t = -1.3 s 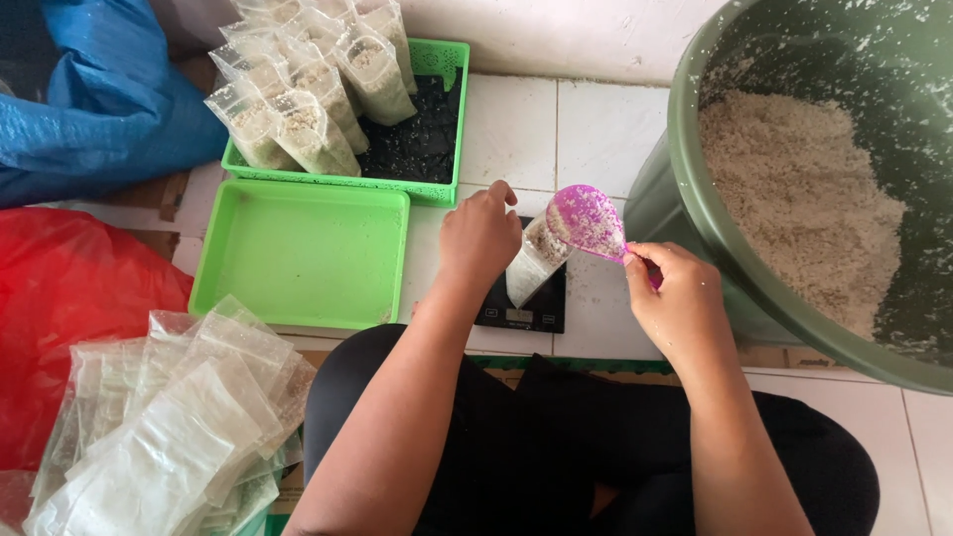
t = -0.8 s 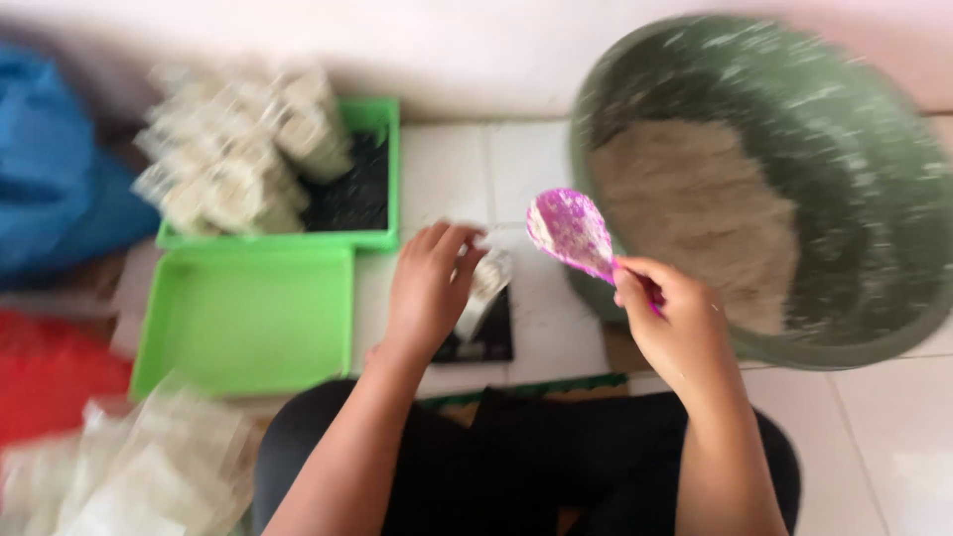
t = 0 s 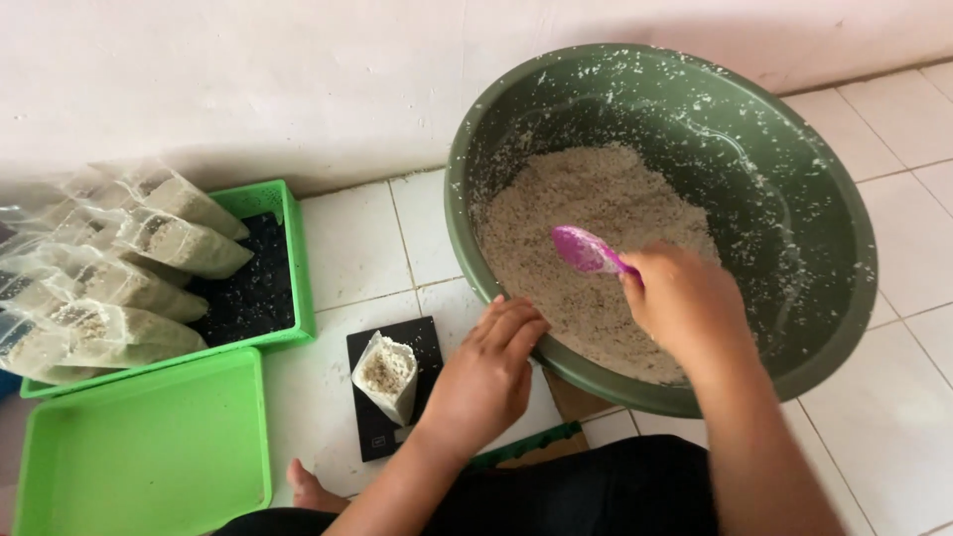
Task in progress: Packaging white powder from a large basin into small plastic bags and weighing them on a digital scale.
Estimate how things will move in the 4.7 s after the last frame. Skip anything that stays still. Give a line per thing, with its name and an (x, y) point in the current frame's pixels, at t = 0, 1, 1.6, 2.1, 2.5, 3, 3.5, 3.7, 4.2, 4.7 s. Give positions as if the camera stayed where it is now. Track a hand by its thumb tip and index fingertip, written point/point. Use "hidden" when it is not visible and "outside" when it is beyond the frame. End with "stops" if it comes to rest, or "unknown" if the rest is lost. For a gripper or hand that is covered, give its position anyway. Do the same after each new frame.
pink plastic scoop: (594, 255) (532, 264) stops
small clear plastic bag of white powder: (387, 377) (387, 377) (388, 373) (456, 356) (581, 256) (581, 229) (382, 322) (302, 340) (170, 260) (188, 271)
left hand: (518, 354)/(546, 321) (327, 379)/(320, 325) (408, 413)/(387, 353) (481, 392)/(442, 336) (620, 292)/(552, 219) (602, 272)/(543, 201) (400, 335)/(364, 286) (314, 352)/(270, 323) (193, 269)/(146, 270) (209, 295)/(151, 289)
right hand: (633, 275)/(629, 290) (460, 367)/(462, 356) (403, 380)/(413, 353) (572, 325)/(555, 292) (611, 166)/(606, 167) (662, 196)/(649, 211) (588, 306)/(590, 250) (477, 417)/(464, 394) (432, 424)/(435, 411) (434, 424)/(438, 412)

